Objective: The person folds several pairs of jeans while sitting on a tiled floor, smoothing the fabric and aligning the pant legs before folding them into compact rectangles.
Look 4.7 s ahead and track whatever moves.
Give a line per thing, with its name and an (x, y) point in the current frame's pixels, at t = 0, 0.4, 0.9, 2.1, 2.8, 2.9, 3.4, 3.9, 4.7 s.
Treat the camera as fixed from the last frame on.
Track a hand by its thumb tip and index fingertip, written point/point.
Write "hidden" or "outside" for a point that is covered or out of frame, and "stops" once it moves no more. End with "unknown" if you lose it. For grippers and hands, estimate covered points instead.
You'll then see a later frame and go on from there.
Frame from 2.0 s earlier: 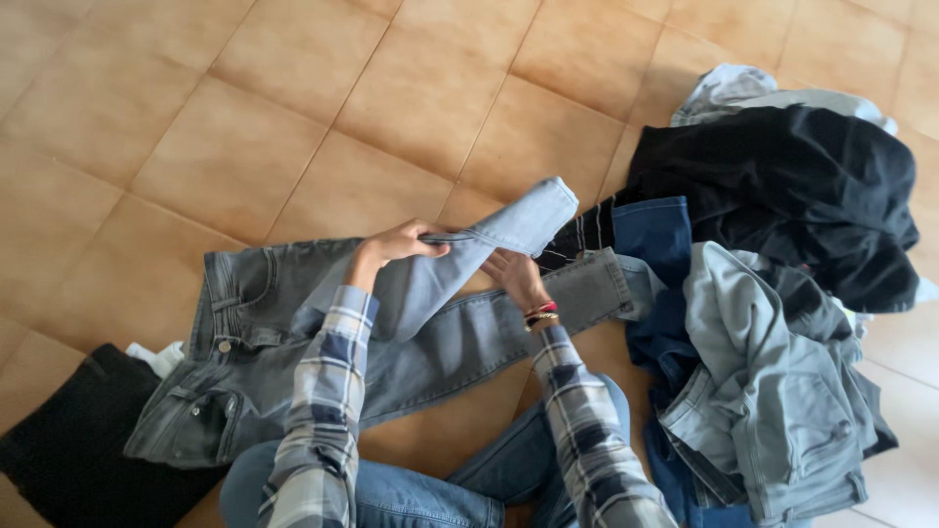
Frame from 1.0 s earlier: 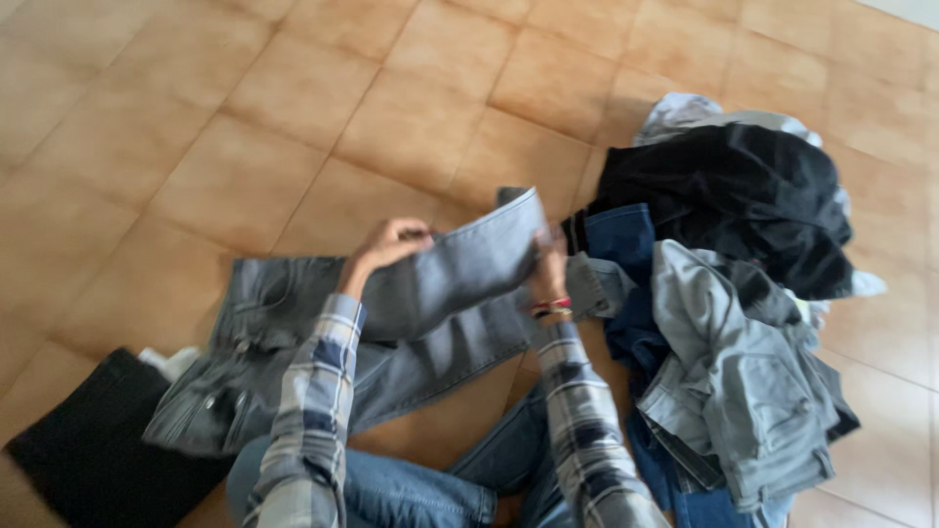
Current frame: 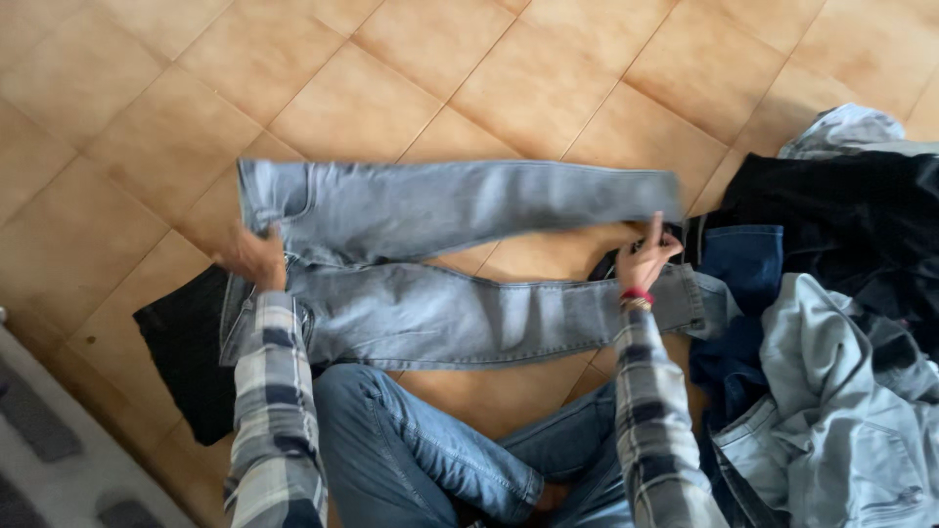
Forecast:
dark grey jeans: (425, 242) (430, 302) (422, 306) (433, 221) (437, 227) (438, 234) (465, 277) (454, 282) (521, 282)
left hand: (282, 221)/(239, 219) (339, 312)/(326, 289) (354, 339)/(347, 300) (329, 193)/(320, 182) (398, 283)/(412, 258) (398, 289)/(413, 263) (409, 330)/(426, 301) (522, 301)/(517, 267) (484, 272)/(463, 243)
right hand: (631, 243)/(661, 209) (582, 301)/(595, 273) (556, 333)/(559, 298) (618, 199)/(620, 193) (605, 204)/(610, 205) (612, 207)/(627, 201) (693, 294)/(723, 295) (547, 290)/(554, 258) (670, 297)/(700, 274)

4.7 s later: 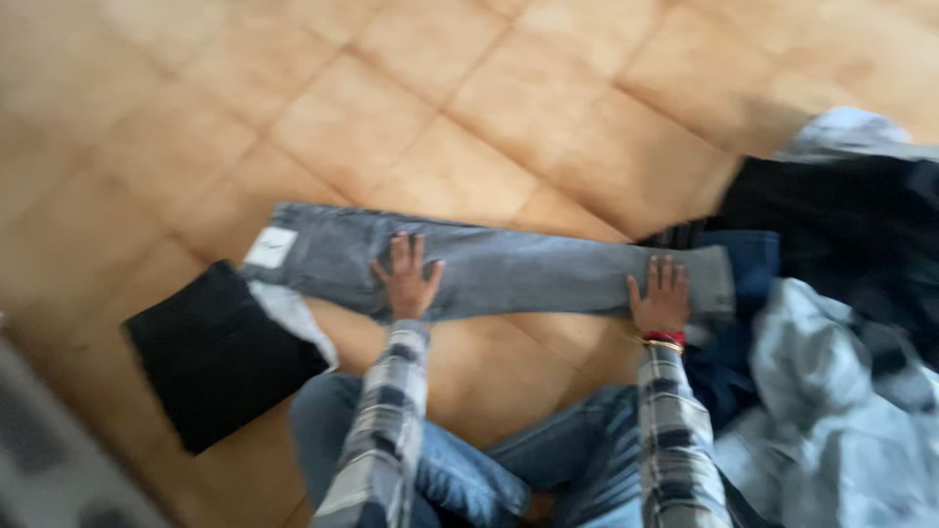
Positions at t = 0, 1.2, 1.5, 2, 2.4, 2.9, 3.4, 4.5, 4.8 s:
dark grey jeans: (477, 271) (418, 275) (416, 275) (431, 274) (391, 274) (386, 275) (438, 286) (401, 274) (400, 280)
left hand: (439, 264)/(415, 235) (510, 310)/(515, 282) (505, 309)/(514, 284) (514, 316)/(521, 290) (492, 248)/(490, 255) (501, 275)/(491, 250) (551, 290)/(549, 267) (461, 270)/(449, 243) (462, 283)/(453, 253)
right hand: (623, 276)/(650, 251) (645, 274)/(657, 291) (656, 280)/(661, 288) (654, 276)/(674, 271) (500, 312)/(511, 277) (554, 268)/(584, 256) (584, 275)/(603, 271) (489, 293)/(500, 263) (533, 285)/(552, 276)

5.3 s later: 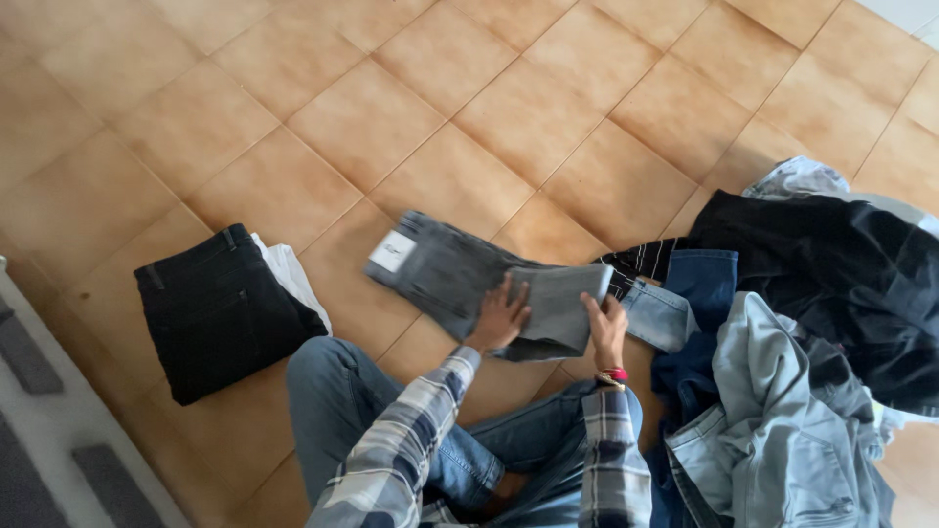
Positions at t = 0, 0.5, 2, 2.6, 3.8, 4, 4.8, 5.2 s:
dark grey jeans: (481, 287) (479, 311) (458, 305) (470, 295) (480, 290) (483, 289) (496, 238) (480, 280)
left hand: (529, 309)/(526, 282) (486, 271)/(467, 263) (433, 268)/(406, 265) (442, 259)/(437, 287) (461, 291)/(435, 269) (467, 283)/(445, 273) (468, 271)/(446, 237) (468, 291)/(434, 269)
right hand: (585, 296)/(589, 306) (495, 286)/(490, 279) (471, 302)/(488, 273) (464, 339)/(474, 297) (491, 304)/(508, 277) (501, 304)/(526, 279) (539, 265)/(553, 256) (503, 299)/(531, 271)

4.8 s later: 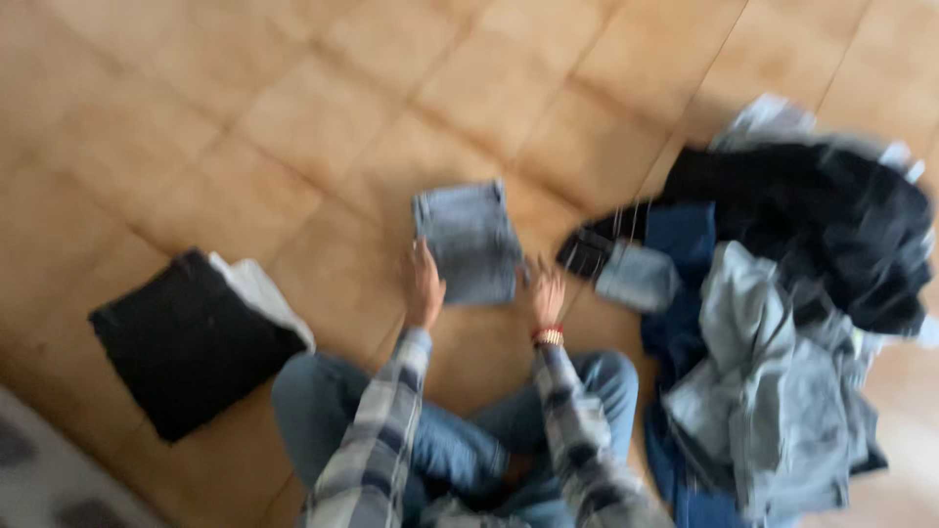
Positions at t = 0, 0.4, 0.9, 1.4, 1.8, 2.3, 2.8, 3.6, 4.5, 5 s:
dark grey jeans: (468, 245) (458, 289) (474, 171) (460, 285) (458, 292) (432, 276) (213, 306) (178, 359) (185, 362) (185, 362)
light blue-grey jeans: (770, 381) (770, 381) (770, 381) (770, 381) (770, 381) (770, 381) (770, 381) (770, 381) (770, 381) (788, 419)
left hand: (444, 282)/(417, 250) (446, 301)/(410, 284) (442, 188)/(384, 133) (429, 292)/(406, 272) (441, 294)/(403, 282) (406, 271)/(382, 253) (182, 324)/(152, 315) (167, 385)/(96, 391) (521, 299)/(529, 282) (649, 359)/(658, 350)
right hand: (512, 268)/(526, 257) (482, 305)/(506, 274) (540, 191)/(555, 158) (494, 298)/(507, 276) (482, 299)/(513, 274) (462, 279)/(487, 255) (270, 286)/(279, 248) (246, 348)/(238, 304) (582, 288)/(592, 266) (718, 391)/(751, 380)

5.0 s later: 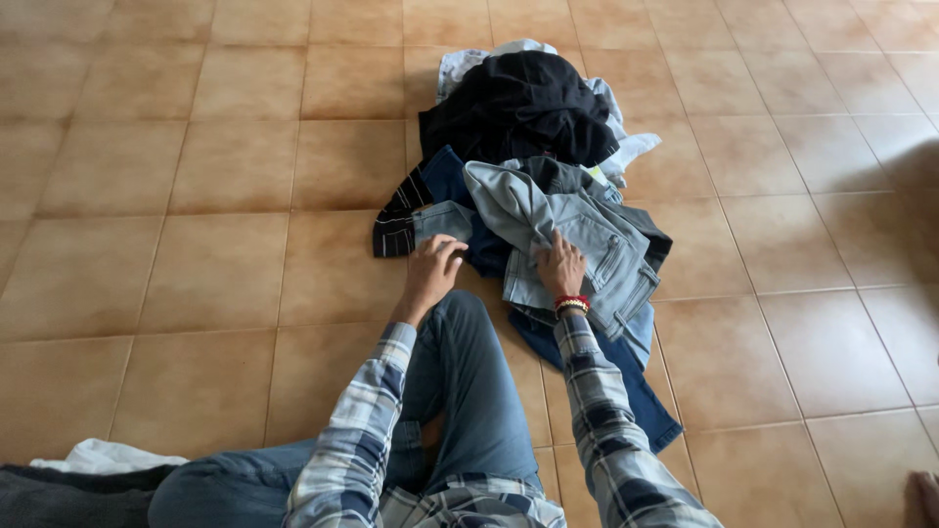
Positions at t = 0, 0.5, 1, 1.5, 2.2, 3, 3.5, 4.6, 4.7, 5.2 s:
light blue-grey jeans: (575, 238) (522, 253) (394, 279) (402, 284) (395, 288) (242, 278) (241, 281) (232, 274) (233, 274) (248, 274)
left hand: (461, 259)/(464, 248) (459, 250)/(423, 211) (316, 333)/(259, 324) (399, 341)/(397, 295) (324, 308)/(315, 288) (76, 354)/(44, 363) (111, 366)/(46, 357) (121, 330)/(95, 365) (168, 301)/(105, 328) (260, 258)/(247, 265)
right hand: (541, 251)/(556, 227) (455, 236)/(439, 217) (366, 303)/(360, 288) (446, 275)/(444, 270) (472, 287)/(467, 275) (378, 240)/(366, 225) (388, 225)/(403, 225) (384, 312)/(367, 299) (377, 323)/(369, 308) (362, 312)/(344, 282)

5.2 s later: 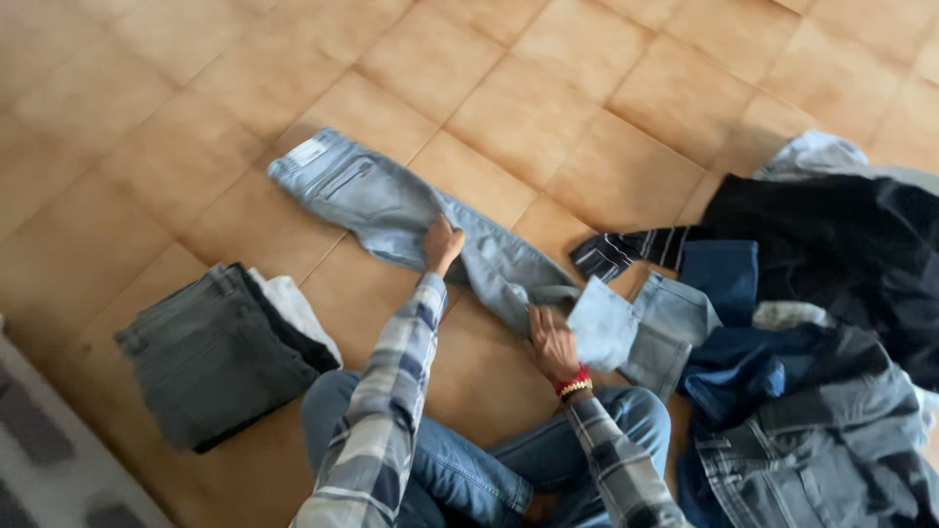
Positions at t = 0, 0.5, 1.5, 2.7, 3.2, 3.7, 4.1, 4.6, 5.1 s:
light blue-grey jeans: (462, 246) (436, 250) (403, 278) (417, 256) (442, 269) (435, 267) (423, 260) (451, 265) (472, 255)
left hand: (461, 219)/(445, 216) (408, 260)/(379, 240) (393, 283)/(386, 264) (604, 343)/(615, 327) (542, 300)/(590, 288) (533, 305)/(557, 289) (513, 354)/(534, 319) (524, 344)/(544, 322) (454, 312)/(464, 293)
right hand: (528, 337)/(533, 301) (551, 340)/(528, 317) (546, 334)/(549, 325) (665, 332)/(669, 296) (763, 324)/(760, 325) (683, 308)/(682, 305) (606, 282)/(619, 287) (716, 276)/(723, 286) (692, 299)/(720, 295)

